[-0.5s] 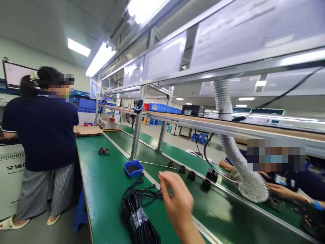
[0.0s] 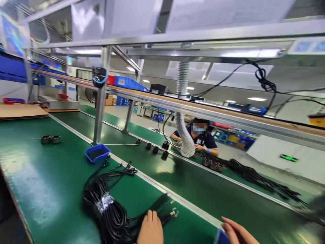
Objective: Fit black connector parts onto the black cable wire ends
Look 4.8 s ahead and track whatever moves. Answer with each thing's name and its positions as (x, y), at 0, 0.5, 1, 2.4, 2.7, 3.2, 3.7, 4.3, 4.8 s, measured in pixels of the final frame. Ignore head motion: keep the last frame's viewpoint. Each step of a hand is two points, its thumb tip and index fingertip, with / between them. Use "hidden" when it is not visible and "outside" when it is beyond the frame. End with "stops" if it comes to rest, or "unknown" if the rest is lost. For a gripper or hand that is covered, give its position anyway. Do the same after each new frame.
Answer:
blue bin of black sleeves: (221, 237) outside outside stops
black cable ends with exposed wires: (170, 215) (176, 220) (203, 242) outside outside outside outside outside outside
left hand: (157, 226)/(160, 217) (170, 224)/(167, 217) (195, 242)/outside outside outside outside outside outside outside

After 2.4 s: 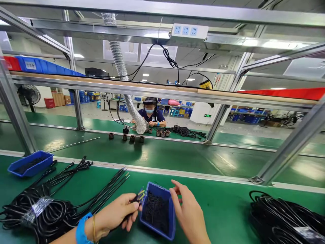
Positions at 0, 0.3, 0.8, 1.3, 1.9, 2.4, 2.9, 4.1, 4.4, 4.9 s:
black cable ends with exposed wires: (137, 199) (134, 194) (133, 193) (136, 201) (134, 198) (136, 201) (136, 201) stops
left hand: (144, 205)/(141, 211) (142, 198)/(140, 201) (141, 198)/(139, 203) (145, 207)/(141, 212) (142, 205)/(140, 207) (145, 208)/(140, 210) (144, 210)/(140, 210) (145, 210)/(141, 213) stops
right hand: (168, 192)/(166, 187) (162, 199)/(160, 189) (146, 212)/(140, 211) (150, 204)/(147, 206) (147, 211)/(141, 213) (153, 205)/(148, 203) (154, 205)/(148, 202) (152, 205)/(149, 202) (151, 206)/(146, 204) (156, 203)/(151, 200)

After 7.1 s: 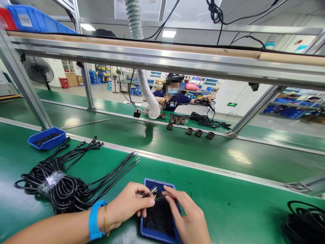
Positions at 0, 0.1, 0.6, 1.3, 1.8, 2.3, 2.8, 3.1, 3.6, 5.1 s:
left hand: (158, 202)/(152, 203) (158, 203)/(153, 204) (159, 208)/(152, 208) (152, 210)/(149, 200) (153, 193)/(152, 201) (154, 200)/(149, 201) (154, 201)/(147, 200) (155, 201)/(148, 202) (157, 202)/(148, 204) unknown
right hand: (168, 199)/(163, 189) (169, 199)/(163, 192) (166, 201)/(161, 196) (159, 207)/(156, 200) (150, 211)/(148, 205) (161, 200)/(155, 200) (163, 202)/(156, 198) (159, 203)/(154, 196) (164, 200)/(162, 192) unknown

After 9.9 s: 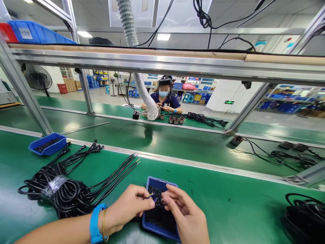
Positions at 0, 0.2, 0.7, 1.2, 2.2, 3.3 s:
left hand: (157, 203)/(150, 208) (157, 208)/(149, 212) (158, 205)/(152, 210) (153, 200)/(149, 202) (155, 207)/(153, 210) (151, 207)/(149, 195)
right hand: (164, 198)/(163, 189) (162, 200)/(161, 196) (161, 201)/(158, 199) (154, 202)/(154, 204) (165, 199)/(162, 193) (154, 204)/(152, 199)

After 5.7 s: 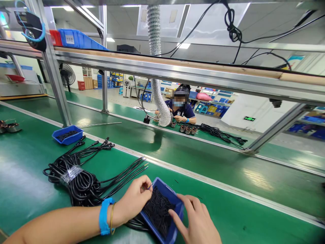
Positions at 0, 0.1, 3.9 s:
blue bin of black sleeves: (160, 211) (162, 213) (172, 204)
black cable ends with exposed wires: (145, 195) (146, 191) (154, 213)
left hand: (151, 195)/(150, 192) (151, 194)/(150, 191) (163, 211)/(155, 215)
right hand: (171, 212)/(173, 200) (178, 204)/(175, 195) (165, 211)/(160, 208)

